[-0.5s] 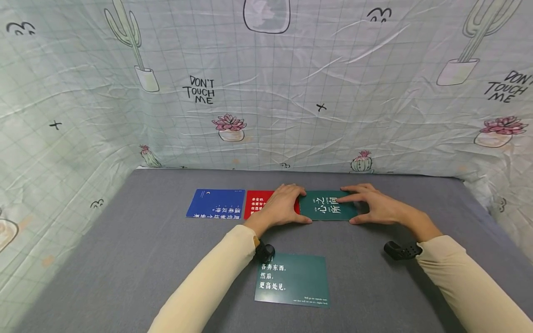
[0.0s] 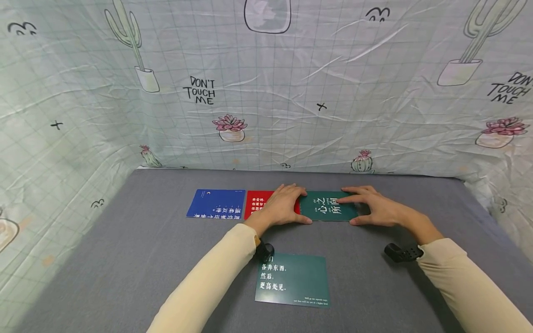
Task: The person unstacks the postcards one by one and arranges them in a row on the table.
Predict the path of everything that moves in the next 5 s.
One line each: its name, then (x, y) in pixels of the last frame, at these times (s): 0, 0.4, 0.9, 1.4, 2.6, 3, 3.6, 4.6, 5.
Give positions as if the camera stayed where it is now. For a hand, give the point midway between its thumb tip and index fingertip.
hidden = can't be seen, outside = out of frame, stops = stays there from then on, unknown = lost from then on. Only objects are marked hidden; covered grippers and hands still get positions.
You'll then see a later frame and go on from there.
left hand: (307, 208) (308, 208) (308, 208) (307, 209) (278, 238) (274, 259) (271, 277) (270, 280) (273, 283)
right hand: (342, 213) (343, 213) (343, 213) (343, 213) (338, 233) (330, 254) (319, 279) (314, 284) (315, 283)

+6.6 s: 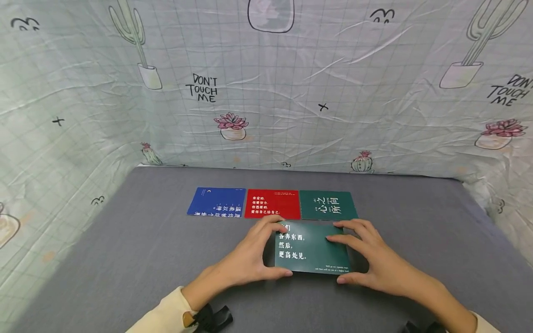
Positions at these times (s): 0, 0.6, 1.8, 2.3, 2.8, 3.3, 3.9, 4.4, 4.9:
green postcard with lines of white text: (311, 247) (333, 236) (360, 218) (370, 212) (378, 207) (387, 207) stops
left hand: (289, 252) (309, 241) (335, 220) (343, 213) (351, 208) (361, 208) (364, 208) stops
right hand: (332, 260) (352, 246) (377, 227) (385, 220) (394, 216) (402, 216) stops

